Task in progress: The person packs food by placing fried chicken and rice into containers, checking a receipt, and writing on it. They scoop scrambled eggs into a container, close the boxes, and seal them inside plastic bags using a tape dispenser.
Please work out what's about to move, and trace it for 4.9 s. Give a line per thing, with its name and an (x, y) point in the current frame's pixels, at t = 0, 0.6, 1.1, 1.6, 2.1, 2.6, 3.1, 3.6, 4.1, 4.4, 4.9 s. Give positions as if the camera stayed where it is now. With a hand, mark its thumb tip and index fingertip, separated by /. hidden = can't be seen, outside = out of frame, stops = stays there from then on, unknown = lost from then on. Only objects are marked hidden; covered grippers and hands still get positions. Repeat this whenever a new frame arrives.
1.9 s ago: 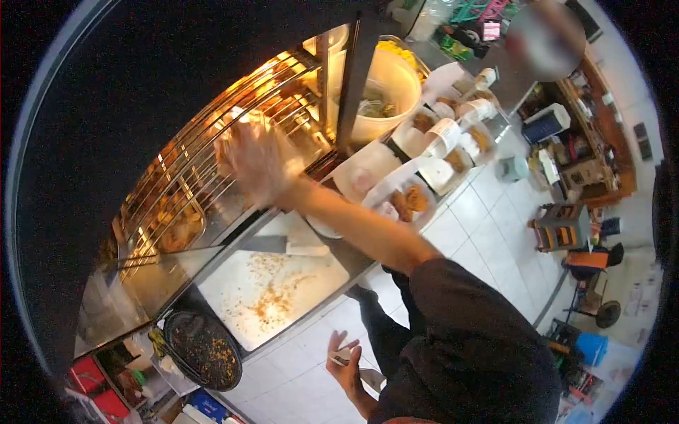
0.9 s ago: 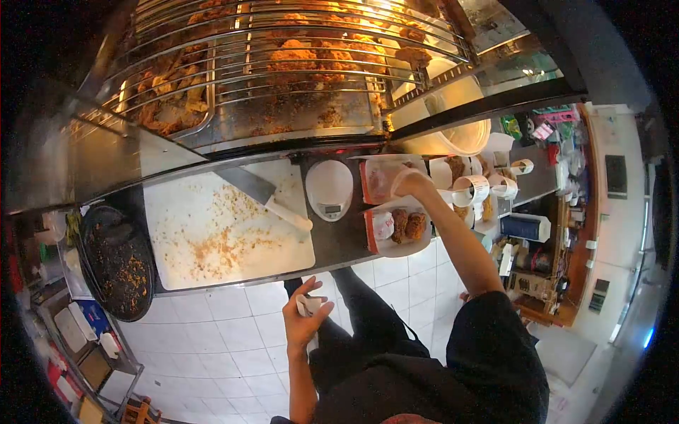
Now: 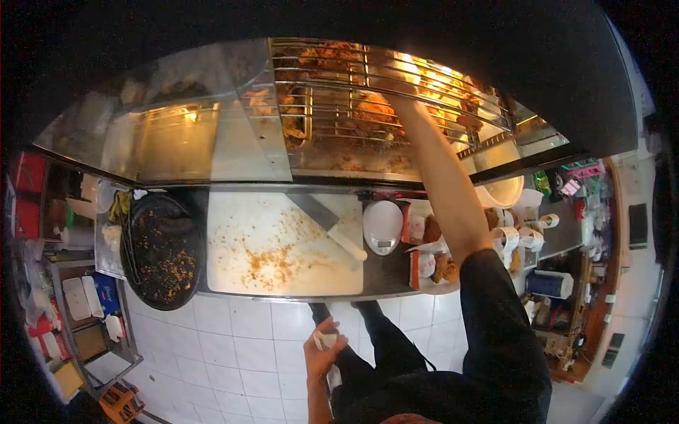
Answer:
white paper receipt: (327, 339) (316, 345) (358, 321) (211, 284) (254, 152) (489, 201) (523, 294) (500, 285) (490, 272) (478, 266) (481, 255)
sliding glass warmer door: (196, 127) (196, 127) (196, 127) (196, 127) (229, 141) (469, 156) (458, 151) stops
fried chicken piece: hidden (402, 156) (450, 229) (453, 221) stops
left hand: (346, 339)/(332, 321) (334, 344)/(319, 323) (376, 323)/(363, 301) (227, 251)/(200, 236) (262, 131)/(215, 136) (493, 189)/(489, 160) (546, 233)/(536, 222) (501, 263)/(498, 257) (488, 244)/(484, 243) (470, 245)/(452, 229) (481, 254)/(483, 244)
right hand: (368, 68)/(360, 62) (412, 179)/(413, 146) (451, 223)/(452, 223) (476, 230)/(474, 214) (477, 296)/(474, 286) (479, 290)/(477, 277) (527, 295)/(528, 268) (496, 306)/(489, 300) (486, 294)/(480, 289) (476, 283)/(471, 281) (474, 266)/(467, 266)

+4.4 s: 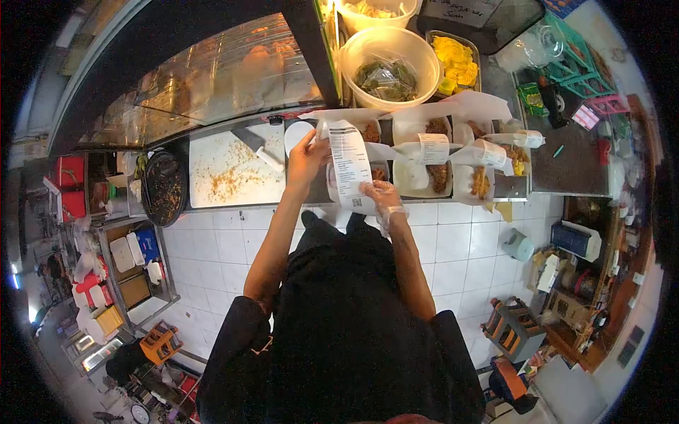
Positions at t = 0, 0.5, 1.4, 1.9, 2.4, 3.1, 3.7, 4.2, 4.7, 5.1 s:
white paper receipt: (349, 166) (350, 155) (347, 141) (347, 141) hidden hidden hidden hidden hidden hidden
left hand: (326, 143)/(318, 132) (345, 152)/(346, 142) (367, 252)/(376, 244) (373, 223)/(371, 213) (518, 310)/(521, 311) (588, 298)/(588, 296) (607, 320)/(608, 315) (606, 323)/(606, 316) (603, 325)/(605, 329) (600, 309)/(599, 311)
right hand: (361, 187)/(361, 186) (360, 169)/(362, 171) (368, 182)/(367, 167) (427, 191)/(400, 159) (545, 309)/(542, 293) (584, 337)/(583, 335) (593, 329)/(594, 329) (589, 330)/(590, 330) stops

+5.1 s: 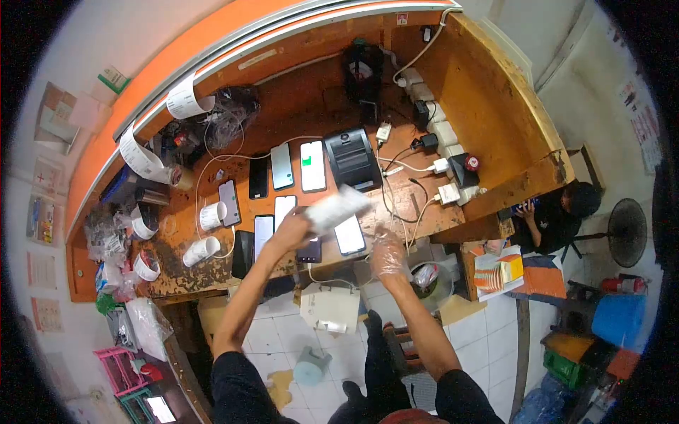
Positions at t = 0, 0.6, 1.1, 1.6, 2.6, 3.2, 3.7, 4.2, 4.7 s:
white paper receipt: (337, 209) (225, 366) (230, 372) (260, 330) outside outside hidden hidden hidden
left hand: (305, 241)/(315, 233) (226, 375)/(231, 344) (211, 362)/(210, 359) (205, 350)/(203, 348) outside unknown
right hand: (381, 251)/(380, 242) (224, 351)/(209, 329) (219, 360)/(224, 348) (295, 299)/(292, 294) outside outside unknown

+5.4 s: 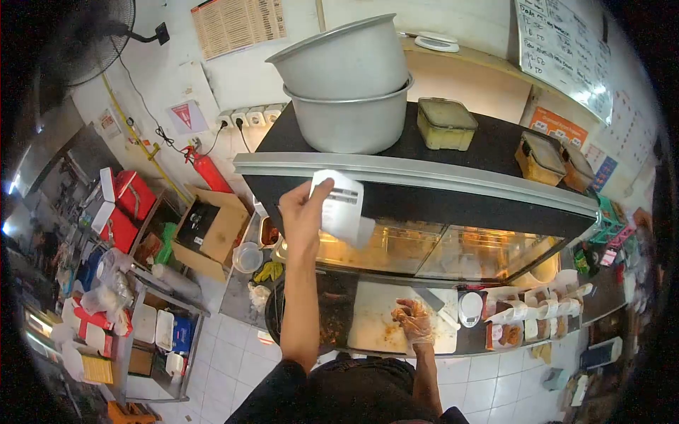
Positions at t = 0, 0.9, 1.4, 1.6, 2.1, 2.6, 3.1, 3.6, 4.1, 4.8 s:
white paper receipt: (341, 208) (338, 201) (337, 197) (333, 198) (351, 197) (369, 218) (379, 214) stops
left hand: (334, 181)/(338, 186) (329, 175)/(314, 178) (326, 177)/(321, 175) (327, 185)/(325, 176) (358, 200)/(342, 181) (386, 206)/(366, 176) (459, 370)/(456, 356) (511, 365)/(509, 353) (470, 320)/(463, 312) (453, 310)/(441, 309)
right hand: (396, 312)/(398, 302) (385, 317)/(388, 308) (390, 324)/(394, 313) (397, 329)/(400, 320) (390, 330)/(393, 322) (403, 357)/(407, 345) (516, 357)/(504, 347) (491, 348)/(496, 336) (467, 336)/(462, 322) (596, 293)/(595, 293)

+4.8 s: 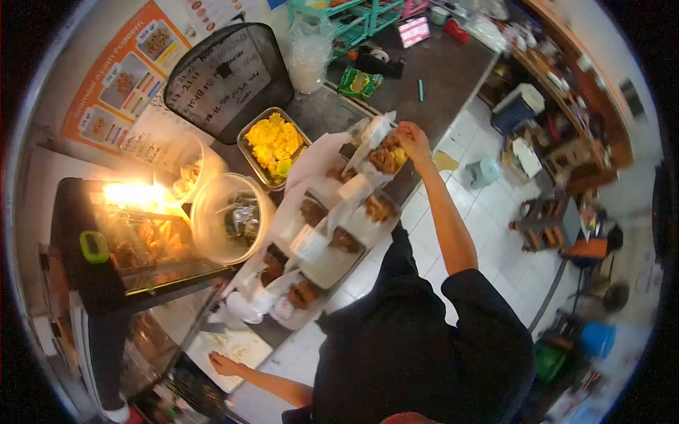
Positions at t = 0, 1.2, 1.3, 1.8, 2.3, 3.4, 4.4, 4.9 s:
white paper receipt: (379, 127) (428, 158) (438, 141) (441, 90) (435, 84) (433, 77) stops
printed takeaway box of chicken, rice and egg: (386, 157) (390, 143) (396, 124) (406, 92) (406, 92) (406, 92) (406, 92) (413, 107)
teal pen: (420, 90) (420, 90) (420, 90) (439, 82) (450, 92) (449, 81) (426, 64) (426, 64)
left hand: (214, 353)/(213, 353) (430, 144)/(422, 146) (439, 129)/(429, 134) (441, 84)/(438, 85) (442, 97)/(433, 87) (443, 96)/(430, 88) (398, 117)/(393, 122) (403, 117)/(397, 118)
right hand: (397, 129)/(399, 124) (405, 129)/(401, 128) (408, 111)/(404, 111) (438, 81)/(440, 86) (452, 94)/(455, 95) (447, 83)/(447, 81) (423, 88)/(420, 86) (432, 95)/(424, 88)

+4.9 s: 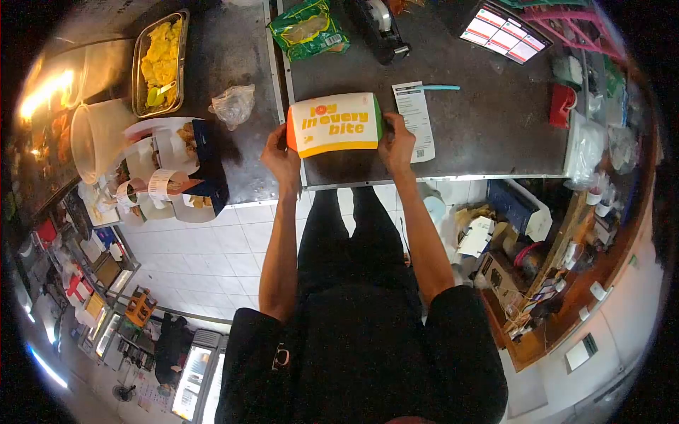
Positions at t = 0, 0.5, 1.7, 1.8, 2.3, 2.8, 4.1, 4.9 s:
white paper receipt: (415, 121) (415, 121) (415, 121) (415, 121) (415, 121) (415, 121) (415, 121) (447, 169)
printed takeaway box of chicken, rice and egg: (335, 124) (336, 123) (336, 130) (335, 129) (335, 128) (337, 121) (343, 87) (363, 171)
left hand: (295, 132)/(289, 124) (294, 140)/(290, 125) (316, 160)/(317, 109) (314, 156)/(320, 109) (315, 157)/(321, 127) (324, 154)/(341, 134) (342, 118)/(345, 99) (359, 204)/(342, 160)
right hand: (387, 134)/(387, 115) (385, 133)/(385, 118) (365, 153)/(343, 121) (367, 151)/(344, 121) (365, 159)/(353, 141) (388, 31)/(394, 38) (353, 109)/(360, 109) (467, 190)/(468, 178)

